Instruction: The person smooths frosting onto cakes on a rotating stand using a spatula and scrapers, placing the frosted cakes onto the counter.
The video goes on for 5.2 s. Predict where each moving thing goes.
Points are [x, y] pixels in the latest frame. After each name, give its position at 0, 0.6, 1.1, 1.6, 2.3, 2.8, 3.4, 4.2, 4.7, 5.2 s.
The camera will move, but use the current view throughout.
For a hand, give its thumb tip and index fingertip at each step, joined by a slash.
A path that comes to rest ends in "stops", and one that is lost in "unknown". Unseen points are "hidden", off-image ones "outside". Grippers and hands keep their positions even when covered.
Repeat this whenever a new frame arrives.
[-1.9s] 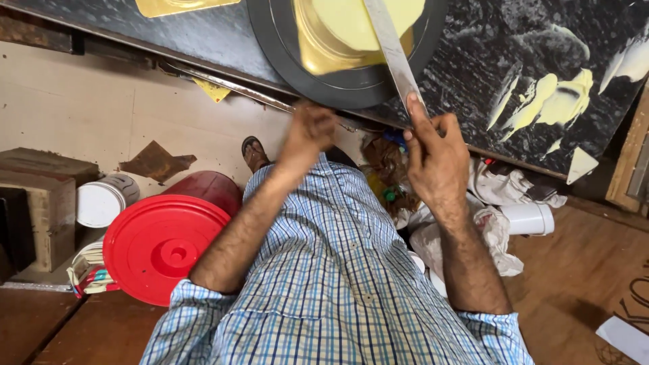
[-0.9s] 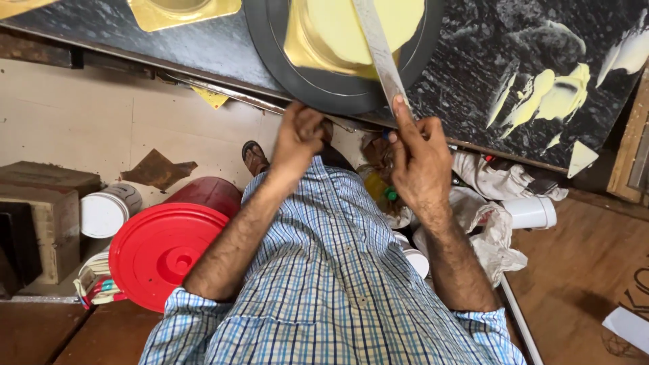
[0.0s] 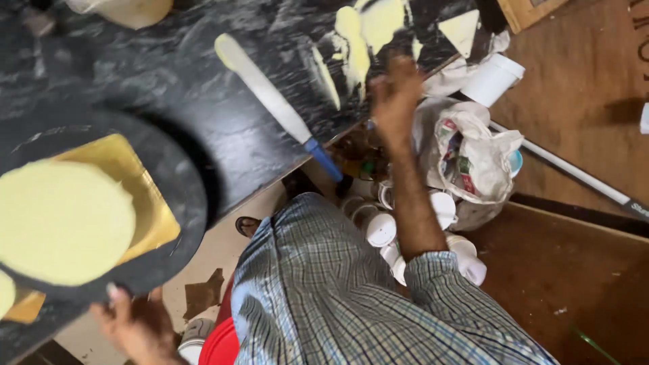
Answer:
round dark cake turntable: [96, 208] [73, 239] [45, 326] [113, 257] [89, 261] [112, 242] [124, 235] [114, 242] [118, 239] [125, 233]
dark rectangular scraper: hidden hidden hidden hidden [173, 217] [151, 254] [153, 247] [159, 241] [160, 241] [165, 241]
left hand: [117, 290]/[101, 282] [115, 319]/[94, 306] outside [115, 350]/[103, 341] [150, 341]/[122, 323] [187, 318]/[163, 292] [171, 329]/[134, 307] [216, 331]/[197, 296] [219, 327]/[196, 292] [204, 326]/[187, 305]
right hand: [377, 82]/[395, 65] [440, 39]/[445, 44] [374, 33]/[379, 21] [97, 142]/[98, 111] [192, 225]/[185, 215] [174, 258]/[152, 265] [178, 254]/[154, 259] [182, 248]/[160, 252] [190, 249]/[163, 253] [196, 251]/[172, 251]

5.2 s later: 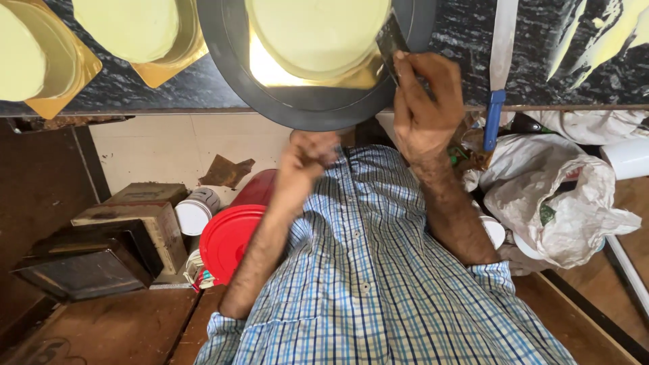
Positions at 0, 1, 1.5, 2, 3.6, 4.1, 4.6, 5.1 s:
round dark cake turntable: [316, 22] [314, 21] [313, 15] outside [269, 67] [263, 67] [262, 58] [260, 51]
dark rectangular scraper: [391, 46] [384, 51] [387, 52] outside hidden hidden hidden hidden
white triangular serrated scraper: outside outside outside outside [408, 48] [346, 59] [345, 51] [349, 45]
left hand: [320, 168]/[318, 138] [286, 143]/[256, 99] [304, 148]/[293, 105] [282, 96]/[276, 83] [167, 46]/[157, 32] [297, 155]/[289, 133] [286, 173]/[274, 134] [288, 168]/[271, 122]
right hand: [402, 82]/[397, 60] [397, 83]/[393, 64] [398, 85]/[395, 67] outside [415, 56]/[423, 46] [349, 84]/[356, 73] stops

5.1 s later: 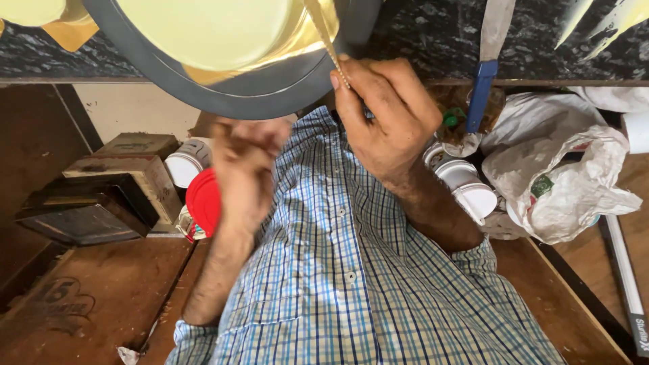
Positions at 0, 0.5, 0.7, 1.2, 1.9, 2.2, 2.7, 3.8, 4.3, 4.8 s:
round dark cake turntable: [228, 10] outside outside outside outside [281, 7] [236, 24] [238, 9] [278, 4] [252, 22]
dark rectangular scraper: hidden hidden hidden hidden hidden outside [381, 44] [346, 33] [409, 70] [368, 49]
white triangular serrated scraper: [324, 35] outside [347, 28] outside [638, 74] [638, 74] [638, 74] [638, 74] hidden hidden
left hand: [268, 158]/[247, 102] [280, 148]/[265, 102] [267, 131]/[250, 94] [200, 87]/[193, 69] [204, 82]/[194, 58] [183, 76]/[169, 56] [91, 26]/[87, 1] [283, 168]/[278, 124] [229, 134]/[221, 94] [186, 121]/[163, 79]
right hand: [338, 71]/[344, 56] [349, 67]/[358, 50] [361, 82]/[372, 67] outside outside [453, 29]/[463, 7] [389, 55]/[395, 39] [355, 31]/[355, 22] [421, 73]/[424, 64] [371, 72]/[381, 56]

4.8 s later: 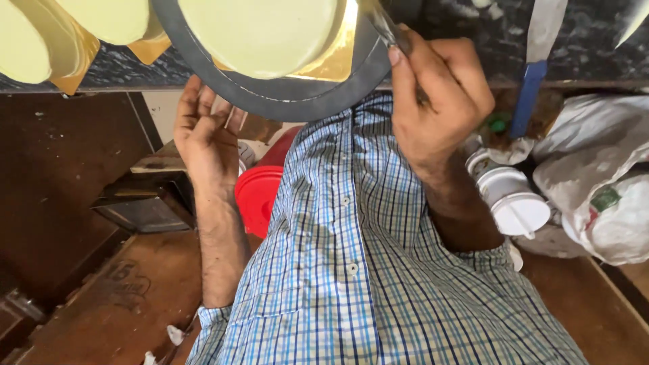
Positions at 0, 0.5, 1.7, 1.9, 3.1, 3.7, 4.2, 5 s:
round dark cake turntable: [279, 15] [282, 8] [269, 2] outside outside [265, 0] [266, 2] [258, 1]
dark rectangular scraper: [385, 25] [416, 15] [398, 5] [399, 3] [391, 6] [358, 12] [350, 13] [377, 3]
left hand: [218, 113]/[198, 75] [235, 125]/[216, 81] [249, 137]/[230, 91] [250, 135]/[227, 90] [252, 134]/[230, 90] [253, 137]/[232, 90] stops
right hand: [391, 51]/[400, 32] [403, 38]/[409, 24] [394, 30]/[401, 20] [400, 28]/[410, 8] [391, 26]/[399, 9] [375, 29]/[381, 11] [373, 29]/[378, 13] [379, 24]/[384, 10]

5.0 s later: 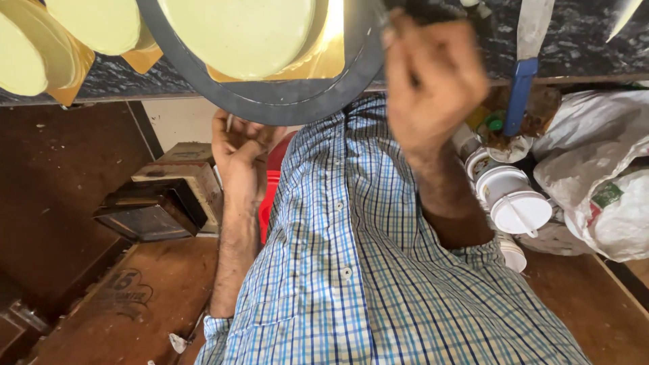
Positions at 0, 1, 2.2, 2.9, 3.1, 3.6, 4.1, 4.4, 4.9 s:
round dark cake turntable: [266, 15] [274, 16] [541, 10] stops
yellow frosted cake on gold board: [243, 25] [243, 25] outside [118, 120] [17, 95] outside outside outside hidden
yellow frosted cake on gold board: [28, 51] [28, 51] [28, 51] [28, 51] [28, 51] [28, 51] [68, 31] [103, 8] [129, 59]
blue-handled metal spatula: [530, 39] [530, 39] [530, 39] [530, 39] [530, 39] [530, 39] [530, 39] [530, 39] outside
dark rectangular scraper: [381, 16] [400, 21] [389, 110] [483, 130] [428, 119] [338, 110] [392, 62] [392, 62] hidden
left hand: [262, 144]/[241, 99] [267, 145]/[245, 99] [250, 62]/[238, 40] [151, 182]/[156, 167] [78, 153]/[78, 138] [94, 92]/[114, 90] [127, 98]/[137, 109] [130, 85]/[126, 72] [176, 135]/[160, 109]
right hand: [384, 37]/[389, 23] [387, 51]/[394, 37] [387, 134]/[384, 122] [461, 150]/[440, 136] [387, 151]/[376, 134] [308, 144]/[300, 137] [385, 141]/[389, 127] [539, 146]/[547, 132] outside

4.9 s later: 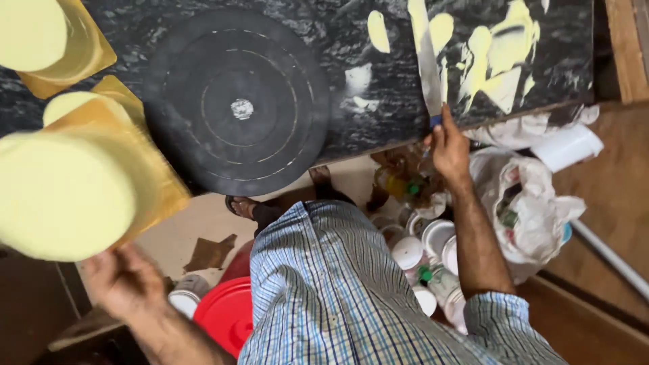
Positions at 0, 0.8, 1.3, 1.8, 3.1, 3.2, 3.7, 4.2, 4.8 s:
round dark cake turntable: [240, 106] [240, 106] [248, 118] [252, 111] [261, 102] stops
yellow frosted cake on gold board: [73, 188] [170, 159] [166, 195] stops
blue-handled metal spatula: [430, 81] [359, 162] [310, 218] [196, 229] [239, 224] [231, 233] [227, 237] [212, 245] [218, 242]
left hand: [105, 248]/[89, 229] [196, 186]/[191, 177] [197, 206]/[171, 205] [150, 187]/[152, 174] [180, 184]/[178, 175] [195, 192]/[195, 182] [235, 204]/[230, 199] [210, 202]/[198, 185] [296, 251]/[292, 208]
right hand: [435, 121]/[445, 98] [383, 194]/[388, 172] [362, 213]/[362, 185] [303, 193]/[291, 168] [329, 206]/[321, 181] [320, 215]/[311, 190] [321, 219]/[309, 195] [310, 226]/[298, 200] [313, 224]/[302, 197]

